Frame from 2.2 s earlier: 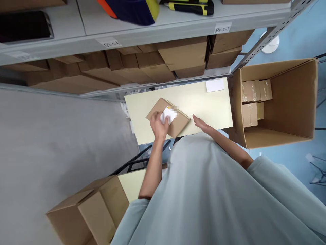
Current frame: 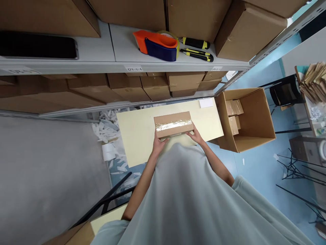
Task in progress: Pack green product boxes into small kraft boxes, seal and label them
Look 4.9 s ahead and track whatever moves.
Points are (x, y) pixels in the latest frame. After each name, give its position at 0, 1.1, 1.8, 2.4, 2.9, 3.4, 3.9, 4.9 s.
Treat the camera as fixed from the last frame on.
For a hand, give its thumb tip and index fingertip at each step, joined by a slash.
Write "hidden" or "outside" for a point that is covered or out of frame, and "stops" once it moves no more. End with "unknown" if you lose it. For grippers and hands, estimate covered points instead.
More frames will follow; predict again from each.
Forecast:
white shipping label: (206, 103) (206, 103) (205, 102) (208, 99) (198, 101) (195, 102) (198, 102) (189, 133)
left hand: (171, 135)/(160, 127) (195, 113)/(192, 109) (203, 110)/(203, 108) (206, 101)/(204, 102) (194, 98)/(193, 102) (192, 101)/(192, 104) (193, 102)/(193, 105) (186, 131)/(182, 136)
right hand: (184, 130)/(188, 121) (203, 105)/(201, 102) (210, 103)/(209, 106) (209, 102)/(207, 103) (201, 103)/(200, 98) (201, 105)/(197, 100) (199, 105)/(198, 100) (191, 133)/(192, 131)

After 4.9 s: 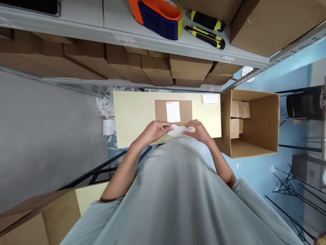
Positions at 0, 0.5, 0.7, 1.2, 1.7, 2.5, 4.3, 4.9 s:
white shipping label: (178, 130) (175, 116) (171, 113) (164, 110) (166, 112) (158, 133) (160, 121) (166, 119)
left hand: (175, 127)/(172, 131) (156, 121)/(164, 126) (155, 131)/(159, 132) (151, 129)/(152, 129) (155, 130)/(156, 130) (156, 133)/(158, 133) (130, 107)/(134, 110) (160, 121)/(158, 123)
right hand: (183, 130)/(185, 127) (174, 121)/(176, 122) (170, 118)/(172, 117) (162, 116)/(168, 115) (164, 117)/(171, 120) (162, 131)/(162, 133) (169, 131)/(169, 132) (168, 135)/(167, 139)

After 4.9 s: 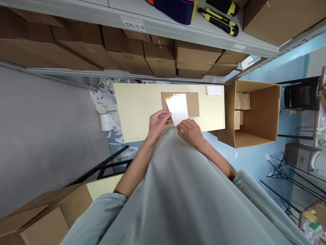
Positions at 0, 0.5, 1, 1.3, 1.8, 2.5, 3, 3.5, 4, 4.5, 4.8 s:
white shipping label: (178, 110) (183, 111) (186, 112) (183, 111) (180, 104) stops
left hand: (173, 113)/(169, 115) (179, 115)/(176, 116) (184, 117)/(180, 119) (177, 113)/(175, 114) (173, 105)/(174, 108) (173, 104)/(174, 108) (173, 105)/(174, 108) (174, 105)/(174, 107) (173, 106)/(174, 108) (177, 107)/(173, 107) (175, 114)/(173, 108)
right hand: (179, 126)/(178, 130) (192, 111)/(191, 113) (191, 114)/(191, 116) (189, 112)/(189, 114) (187, 104)/(186, 107) (186, 103)/(185, 107) (186, 104)/(185, 107) (187, 104)/(186, 107) (187, 105)/(186, 107) (184, 105)/(187, 107) (186, 113)/(184, 104)

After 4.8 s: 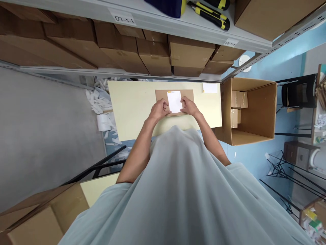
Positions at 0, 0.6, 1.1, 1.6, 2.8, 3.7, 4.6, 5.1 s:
small taped kraft box: (174, 102) (174, 102) (174, 102) (174, 102) (172, 118) (236, 136) (251, 126) (240, 119)
white shipping label: (175, 101) (174, 102) (174, 102) (174, 102) hidden (246, 133) (257, 124) (242, 116)
left hand: (170, 112)/(168, 105) (171, 109)/(170, 94) (171, 113)/(169, 92) (158, 117)/(163, 113) (159, 115)/(160, 114) (243, 135)/(237, 126) (254, 118)/(251, 114) (240, 117)/(236, 113)
right hand: (181, 110)/(179, 101) (179, 107)/(179, 94) (180, 109)/(178, 93) (192, 110)/(196, 107) (191, 124)/(190, 122) (241, 152)/(240, 150) (250, 138)/(249, 137) (243, 130)/(242, 128)

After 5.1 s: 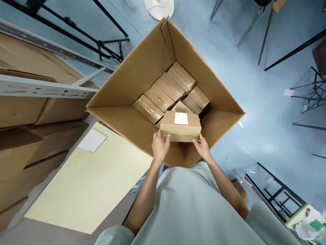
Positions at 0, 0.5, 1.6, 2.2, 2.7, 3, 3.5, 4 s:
small taped kraft box: (180, 127) (178, 105) (184, 72) (184, 72) (184, 72) (184, 72) (184, 72) hidden
white shipping label: (181, 118) (181, 94) hidden (180, 82) (180, 82) (180, 82) (180, 82) hidden
left hand: (168, 135)/(163, 128) (168, 107)/(159, 96) (180, 142)/(182, 138) (152, 173)/(157, 161) (142, 225)/(140, 214) outside outside outside
right hand: (193, 139)/(196, 131) (188, 117)/(190, 112) (188, 131)/(187, 130) (178, 191)/(179, 173) outside/(154, 220) outside outside outside

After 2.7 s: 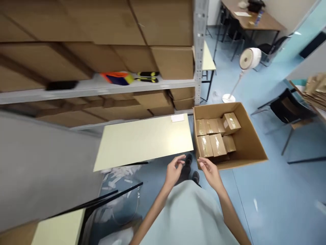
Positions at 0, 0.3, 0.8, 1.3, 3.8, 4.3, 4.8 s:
left hand: (181, 163)/(185, 156) (149, 192)/(152, 179) outside outside unknown
right hand: (201, 162)/(198, 158) (172, 182)/(171, 176) outside unknown

